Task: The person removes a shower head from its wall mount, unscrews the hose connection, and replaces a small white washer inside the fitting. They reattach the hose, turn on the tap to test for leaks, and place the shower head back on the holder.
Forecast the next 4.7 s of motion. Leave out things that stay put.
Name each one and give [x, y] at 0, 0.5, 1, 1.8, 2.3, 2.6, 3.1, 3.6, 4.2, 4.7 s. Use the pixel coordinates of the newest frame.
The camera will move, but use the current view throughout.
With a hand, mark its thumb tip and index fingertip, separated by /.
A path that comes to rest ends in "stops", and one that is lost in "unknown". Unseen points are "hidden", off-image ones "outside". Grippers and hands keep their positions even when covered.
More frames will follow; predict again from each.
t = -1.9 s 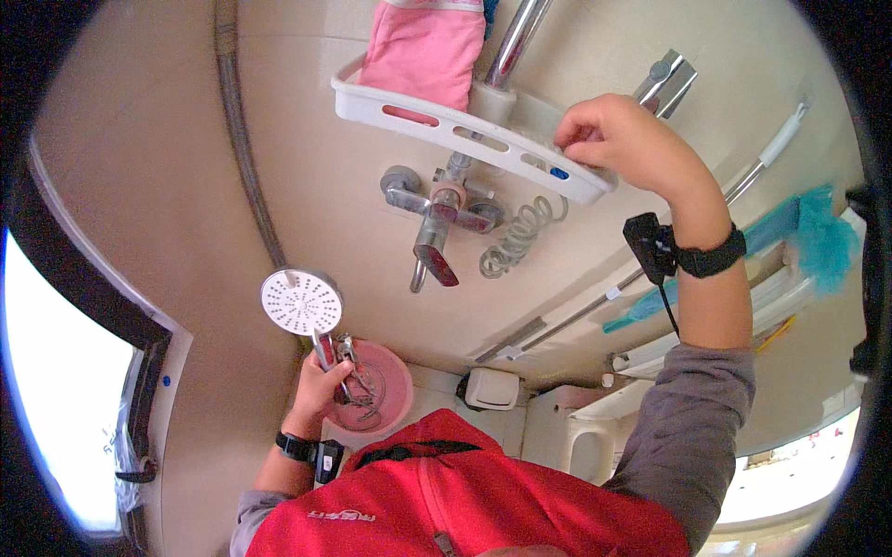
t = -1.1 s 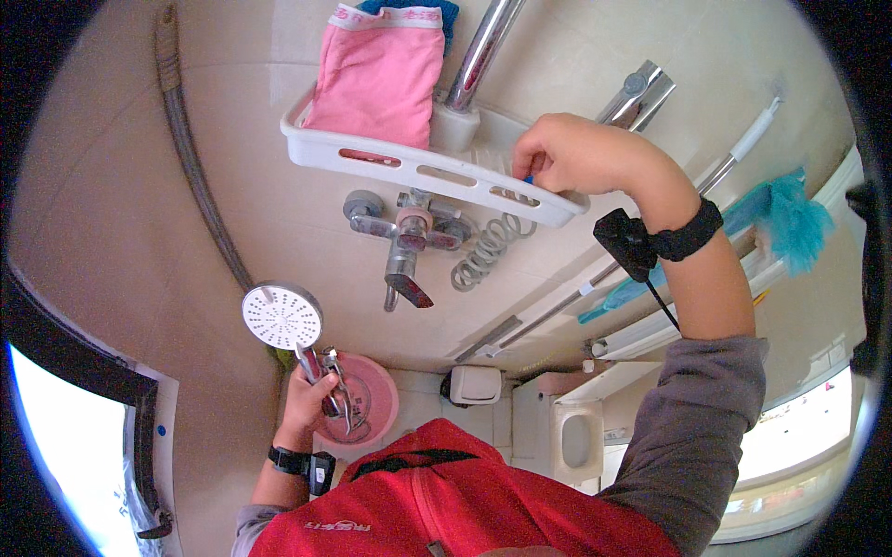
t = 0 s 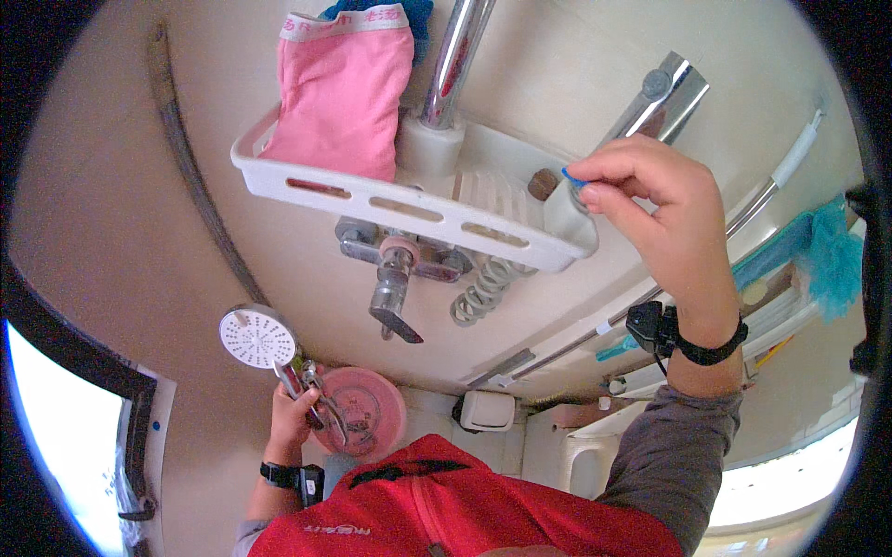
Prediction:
chrome shower head: [265, 345] [256, 266] [272, 250] [257, 275] [270, 395] [329, 479] [219, 553] [235, 551] [244, 556] [230, 551]
metal shower hose: [329, 405] [283, 319] [309, 293] [280, 334] [303, 440] [359, 528] outside outside outside outside
small white washer: [578, 195] [490, 106] [476, 115] [447, 135] [310, 445] [363, 514] outside outside outside outside
small blue cap: [573, 177] [541, 136] [519, 182] [524, 205] [524, 205] [524, 205] hidden hidden hidden hidden
left hand: [318, 386]/[314, 368] [278, 313]/[283, 303] [304, 291]/[308, 281] [277, 326]/[286, 314] [301, 451]/[304, 427] [363, 522]/[357, 500] outside outside outside outside
right hand: [595, 189]/[584, 171] [508, 104]/[499, 90] [509, 130]/[506, 124] [445, 146]/[449, 132] [313, 445]/[315, 442] [360, 515]/[363, 508] outside outside outside outside/[270, 555]

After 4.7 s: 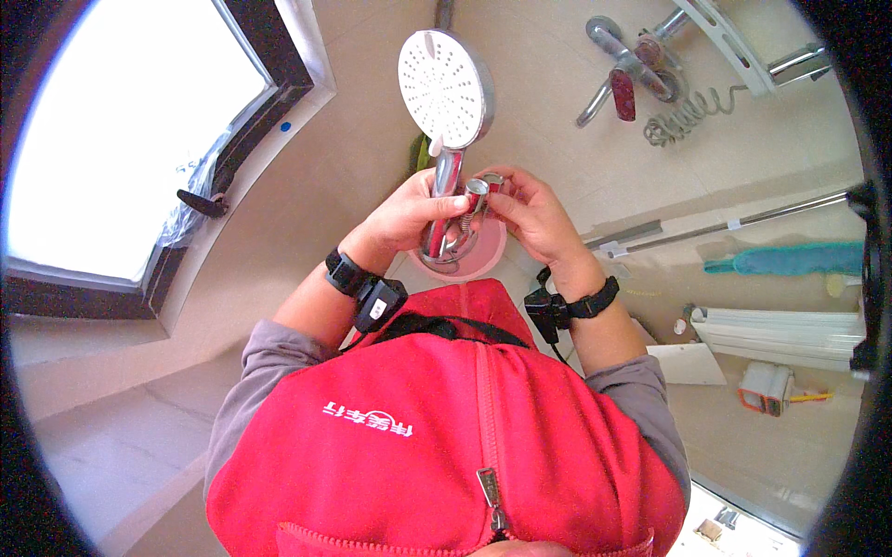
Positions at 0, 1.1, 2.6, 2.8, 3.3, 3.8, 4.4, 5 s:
chrome shower head: [446, 114] [606, 94] [598, 85] [603, 86] [604, 91] [629, 95] [634, 81] [632, 97]
metal shower hose: [467, 234] [449, 261] [509, 194] [508, 191] [475, 220] [511, 198] [524, 192] [506, 216]
small white washer: [477, 187] [472, 225] hidden hidden hidden hidden hidden hidden
left hand: [468, 197]/[477, 200] [464, 239]/[477, 231] [481, 204]/[470, 187] [478, 202]/[478, 183] [480, 194]/[473, 167] [499, 186]/[490, 159] [493, 198]/[497, 182] [497, 205]/[496, 179]
right hand: [489, 196]/[477, 176] [575, 116]/[564, 105] [555, 113]/[557, 94] [559, 110]/[557, 98] [566, 108]/[568, 103] [589, 103]/[590, 103] [570, 123]/[582, 106] [564, 138]/[579, 123]

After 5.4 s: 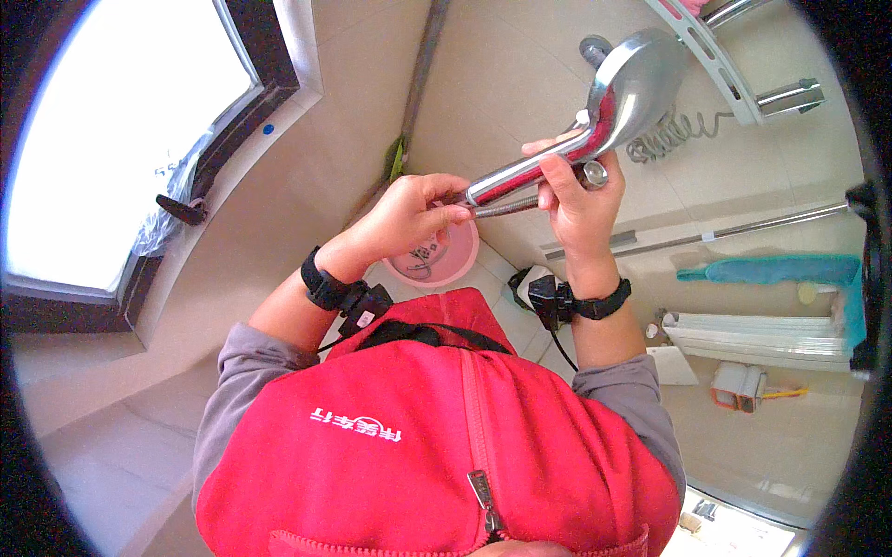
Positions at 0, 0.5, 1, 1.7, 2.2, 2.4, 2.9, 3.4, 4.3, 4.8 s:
chrome shower head: [609, 123] [604, 135] [575, 119] [524, 129] [524, 127] [518, 127] [505, 125] [496, 120] [482, 121] [477, 121]
metal shower hose: [496, 210] [473, 228] [455, 231] [440, 245] [436, 239] [437, 236] [474, 231] [478, 230] [462, 245] [464, 232]
small white washer: hidden hidden [470, 186] [475, 186] [480, 183] [475, 187] [509, 195] [509, 191] [500, 192] [496, 192]
left hand: [467, 217]/[471, 199] [465, 202]/[460, 177] [464, 197]/[479, 185] [468, 199]/[485, 180] [478, 188]/[473, 181] [471, 191]/[466, 187] [503, 202]/[498, 191] [500, 203]/[500, 190] [492, 198]/[491, 188] [491, 197]/[485, 196]
right hand: [546, 152]/[560, 138] [566, 142]/[565, 142] [537, 168]/[542, 156] [489, 188]/[494, 169] [490, 186]/[499, 173] [483, 190]/[493, 175] [483, 197]/[499, 175] [487, 188]/[497, 171] [480, 195]/[489, 176] [480, 191]/[492, 175]

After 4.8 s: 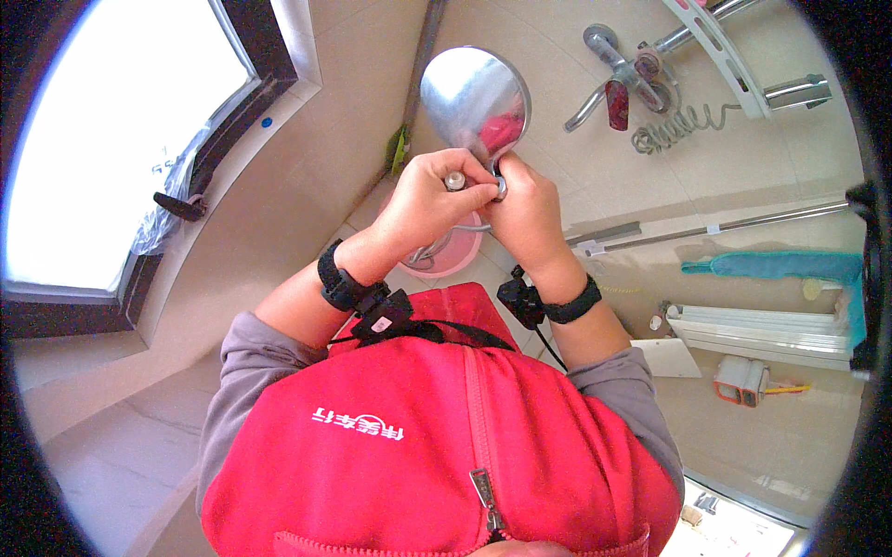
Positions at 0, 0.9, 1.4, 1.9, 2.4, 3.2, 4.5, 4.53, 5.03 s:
chrome shower head: [478, 111] [500, 119] [500, 125] [506, 118] [497, 104] [494, 109] [526, 134] [525, 134] [527, 145]
metal shower hose: [466, 228] [484, 242] [521, 193] [526, 195] [513, 193] [476, 236] [466, 213] [465, 213] [490, 202]
small white washer: [499, 187] hidden hidden [525, 193] [511, 189] [504, 195] [455, 179] [458, 180] [474, 174]
left hand: [494, 192]/[487, 191] [508, 194]/[525, 178] [499, 206]/[511, 192] [501, 215]/[510, 200] [490, 212]/[498, 200] [492, 210]/[488, 197] [449, 194]/[443, 185] [452, 196]/[446, 187] [463, 181]/[453, 172]
right hand: [482, 186]/[494, 168] [498, 179]/[499, 163] [487, 189]/[494, 175] [486, 189]/[494, 161] [478, 183]/[485, 161] [485, 186]/[496, 167] [553, 127]/[523, 124] [553, 126]/[522, 123] [551, 131]/[536, 136]

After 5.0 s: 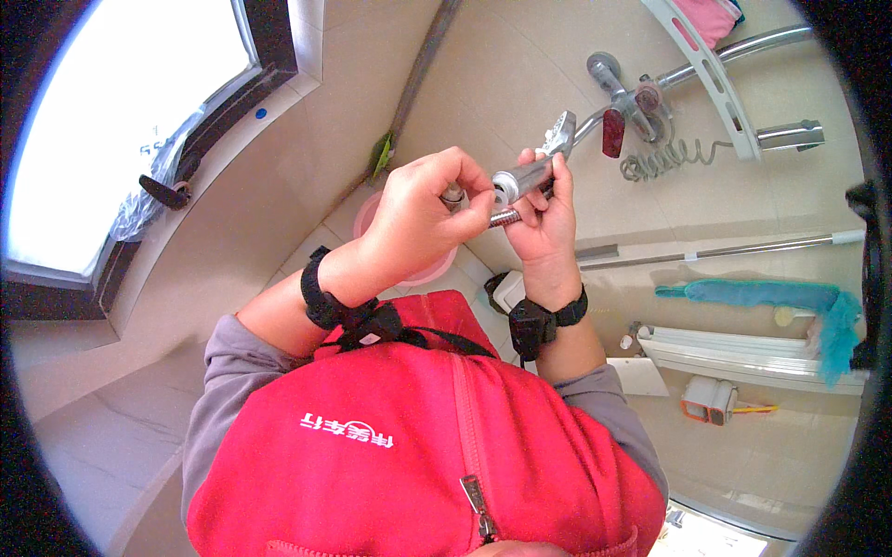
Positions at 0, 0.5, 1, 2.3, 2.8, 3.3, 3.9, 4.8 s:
chrome shower head: [538, 167] [535, 168] [534, 170] [544, 172] [534, 162] [562, 168] [565, 141] [516, 156]
metal shower hose: [502, 219] [498, 218] [497, 217] [477, 223] [482, 221] [435, 198] [407, 261] [334, 277]
small white washer: [495, 192] [493, 186] [501, 177] [495, 174] [488, 182] [485, 197] [493, 201] [245, 164]
left hand: [484, 197]/[475, 187] [480, 186]/[470, 177] [482, 188]/[488, 181] [489, 191]/[488, 163] [483, 196]/[481, 166] [482, 215]/[475, 180] [489, 208]/[488, 203] [243, 166]/[249, 168]
right hand: [563, 157]/[548, 160] [557, 157]/[544, 161] [555, 158]/[537, 164] [567, 162]/[544, 161] [561, 156]/[533, 152] [581, 163]/[562, 160] [502, 203]/[524, 173] [465, 196]/[482, 182]

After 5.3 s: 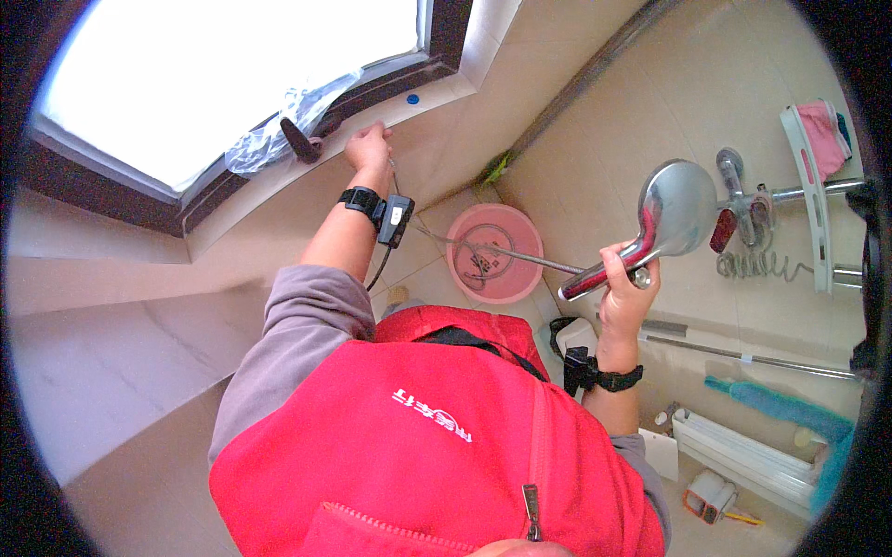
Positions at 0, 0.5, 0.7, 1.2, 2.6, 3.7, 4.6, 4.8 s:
chrome shower head: [655, 234] [691, 242] [689, 247] [703, 275] [728, 293] [731, 268] [728, 263] [736, 268]
metal shower hose: [481, 248] [549, 261] [567, 272] [621, 294] [581, 301] [566, 296] [576, 298] [658, 281]
left hand: [380, 121]/[382, 128] [439, 152]/[437, 149] [496, 201]/[500, 190] [603, 264]/[604, 265] [631, 298]/[635, 278] [634, 296]/[624, 295] [635, 295]/[631, 290] [636, 279]/[636, 260]
right hand: [609, 251]/[623, 245] [674, 251]/[674, 244] [694, 257]/[682, 245] [715, 280]/[703, 270] [733, 300]/[727, 281] [704, 266]/[713, 261] [708, 258]/[710, 253] [716, 253]/[720, 251]

